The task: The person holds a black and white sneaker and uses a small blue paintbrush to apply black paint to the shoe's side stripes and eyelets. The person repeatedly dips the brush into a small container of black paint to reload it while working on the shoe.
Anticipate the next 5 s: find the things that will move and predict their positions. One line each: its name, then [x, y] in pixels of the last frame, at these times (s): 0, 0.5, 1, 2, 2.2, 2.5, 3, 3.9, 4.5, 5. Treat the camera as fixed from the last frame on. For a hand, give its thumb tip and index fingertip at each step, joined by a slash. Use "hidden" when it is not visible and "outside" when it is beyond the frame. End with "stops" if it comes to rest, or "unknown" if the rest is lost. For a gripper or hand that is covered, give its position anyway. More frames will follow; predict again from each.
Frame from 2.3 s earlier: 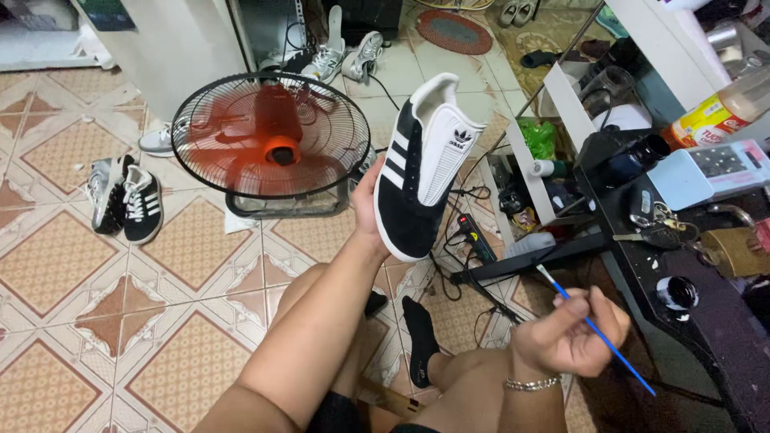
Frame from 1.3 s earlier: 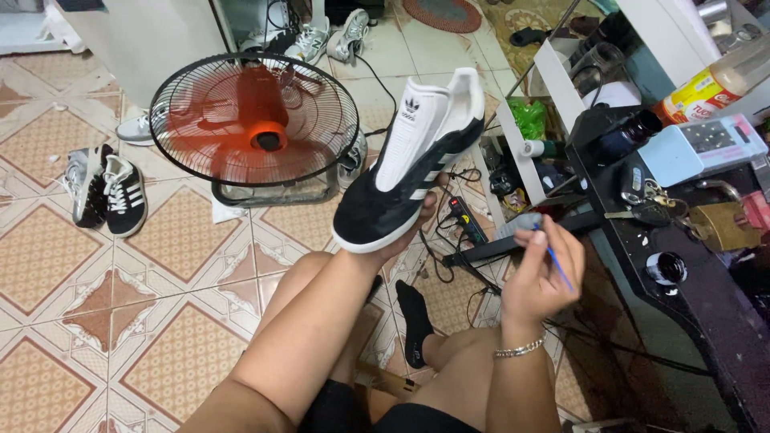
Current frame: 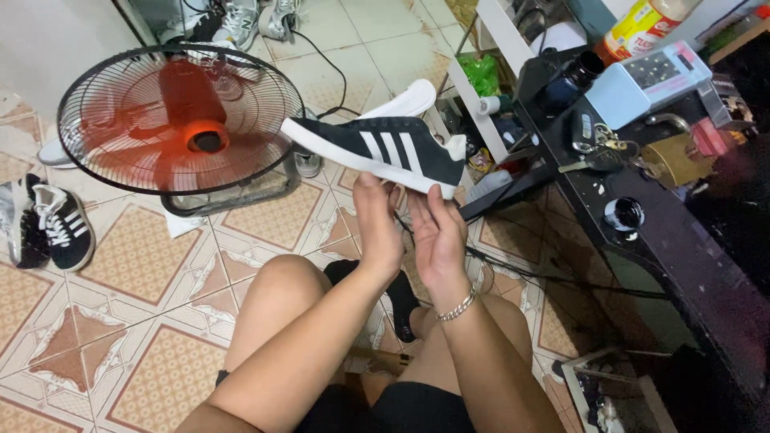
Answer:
black and white striped sneaker: [379, 148] [361, 135] [401, 149] [458, 253] [456, 257] [446, 261] stops
small blue paintbrush: hidden hidden [736, 287] [759, 254] [753, 256] [755, 294] [626, 277] [625, 279] [757, 311] [745, 294]
left hand: [359, 179]/[378, 164] [341, 154]/[355, 132] [369, 167]/[391, 139] [441, 226]/[461, 228] [443, 239]/[461, 223] [437, 237]/[457, 216] [434, 237]/[457, 219] [437, 242]/[459, 235] [441, 245]/[457, 212] [441, 247]/[459, 215]
right hand: [439, 188]/[425, 179] [469, 216]/[497, 187] outside [727, 237]/[740, 242] [727, 239]/[737, 243] [764, 280]/[767, 283] [618, 262]/[659, 273] [605, 256]/[637, 276] [743, 287]/outside [723, 266]/[760, 261]

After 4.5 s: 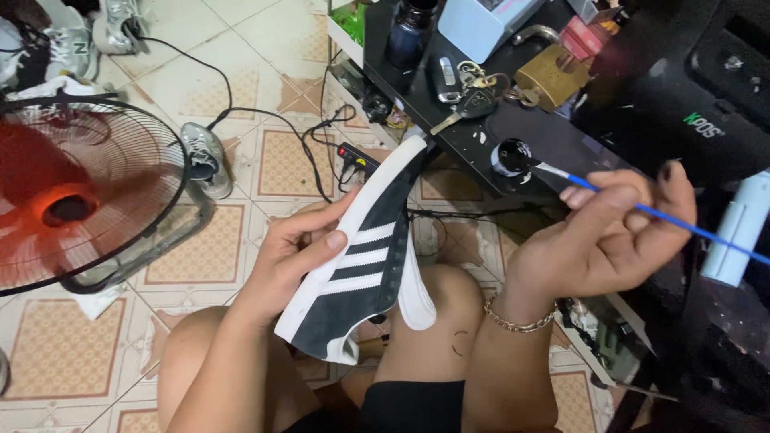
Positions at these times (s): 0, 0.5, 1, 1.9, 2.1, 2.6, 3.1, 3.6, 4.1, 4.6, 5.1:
small blue paintbrush: [647, 209] [637, 193] [520, 225] [523, 223] [519, 223] [633, 216] [623, 194] [558, 222] [522, 228] [523, 229] [630, 201]
left hand: [343, 242]/[355, 198] [344, 243]/[358, 200] [337, 246]/[354, 201] [338, 246]/[355, 201] [337, 245]/[355, 202] [337, 246]/[351, 199] [341, 250]/[353, 203] [342, 245]/[358, 200] [340, 248]/[359, 201] [337, 247]/[355, 203] [339, 243]/[361, 213]
right hand: [628, 190]/[669, 178] [610, 170]/[644, 153] [508, 213]/[527, 211] [497, 202]/[520, 202] [493, 205]/[515, 207] [608, 197]/[644, 183] [591, 166]/[623, 155] [550, 207]/[578, 193] [499, 210]/[520, 202] [496, 209]/[515, 205] [616, 181]/[642, 172]

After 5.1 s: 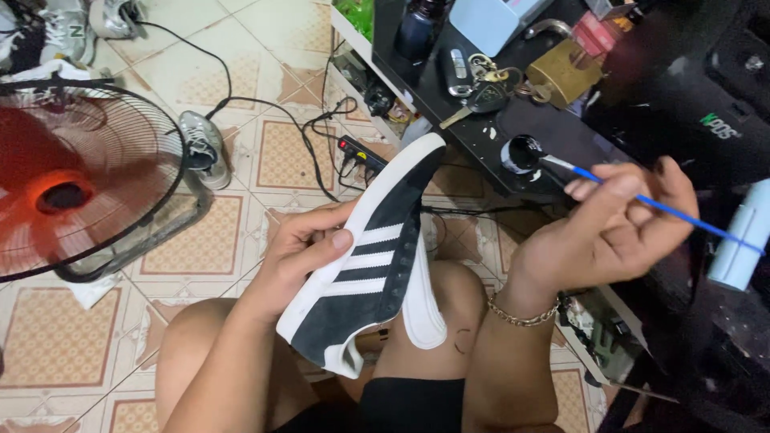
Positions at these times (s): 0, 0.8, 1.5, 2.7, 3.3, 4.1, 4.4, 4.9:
small blue paintbrush: [650, 202] [591, 221] [545, 224] [636, 190] [545, 216] [541, 223] [538, 227] [637, 197]
right hand: [636, 181]/[663, 173] [585, 209]/[611, 196] [524, 208]/[541, 200] [608, 167]/[638, 157] [529, 204]/[548, 191] [513, 208]/[532, 198] [509, 209]/[528, 200] [614, 172]/[638, 165]

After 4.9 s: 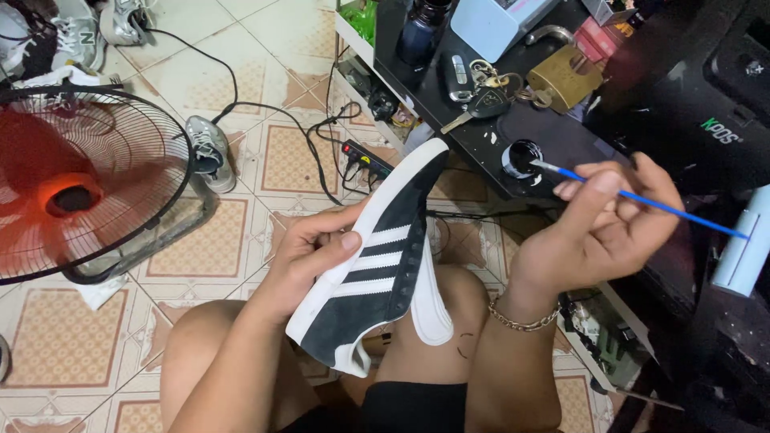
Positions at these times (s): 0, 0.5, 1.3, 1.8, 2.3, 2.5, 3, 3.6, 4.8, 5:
small blue paintbrush: [638, 198] [610, 225] [543, 222] [594, 224] [630, 195] [631, 193] [540, 218] [533, 213] [537, 224] [617, 229]
right hand: [614, 174]/[638, 167] [604, 208]/[627, 198] [518, 204]/[534, 198] [566, 201]/[592, 191] [601, 171]/[624, 165] [608, 172]/[630, 166] [519, 206]/[544, 195] [510, 200]/[528, 193] [504, 206]/[528, 200] [594, 205]/[621, 196]

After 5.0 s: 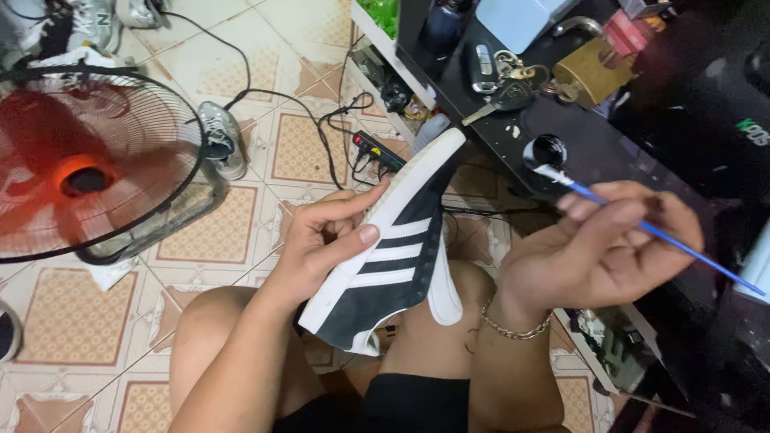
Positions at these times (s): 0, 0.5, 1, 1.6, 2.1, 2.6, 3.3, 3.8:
small blue paintbrush: [647, 229] [666, 201] [572, 219] [566, 220] [564, 225] [558, 223] [635, 229] [667, 201]
right hand: [624, 203]/[653, 194] [641, 173]/[662, 169] [552, 205]/[572, 196] [535, 201]/[555, 195] [530, 206]/[550, 203] [527, 204]/[547, 199] [613, 203]/[634, 198] [641, 173]/[663, 165]

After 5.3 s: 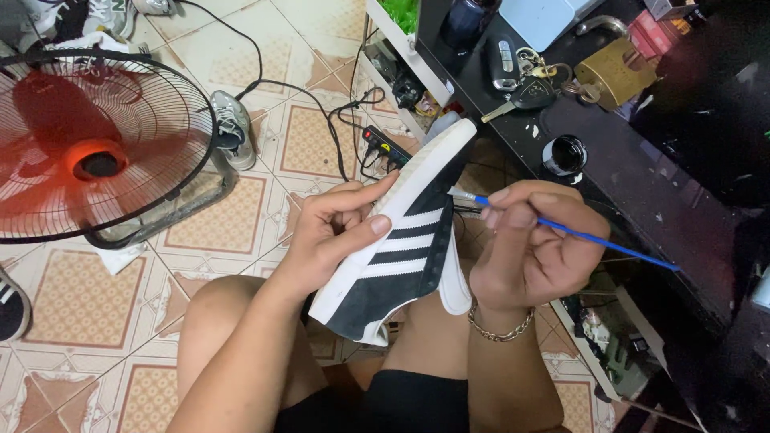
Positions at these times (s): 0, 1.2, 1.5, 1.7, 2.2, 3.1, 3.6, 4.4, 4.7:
small blue paintbrush: [561, 227] [662, 234] [684, 204] [686, 207] [571, 218] [574, 223] [610, 232] [697, 215] [598, 219]
right hand: [521, 202]/[545, 202] [643, 209]/[668, 203] [663, 181]/[685, 174] [666, 180]/[684, 174] [557, 203]/[572, 196] [541, 203]/[560, 200] [577, 205]/[600, 200] [671, 186]/[693, 177] [581, 205]/[606, 191]

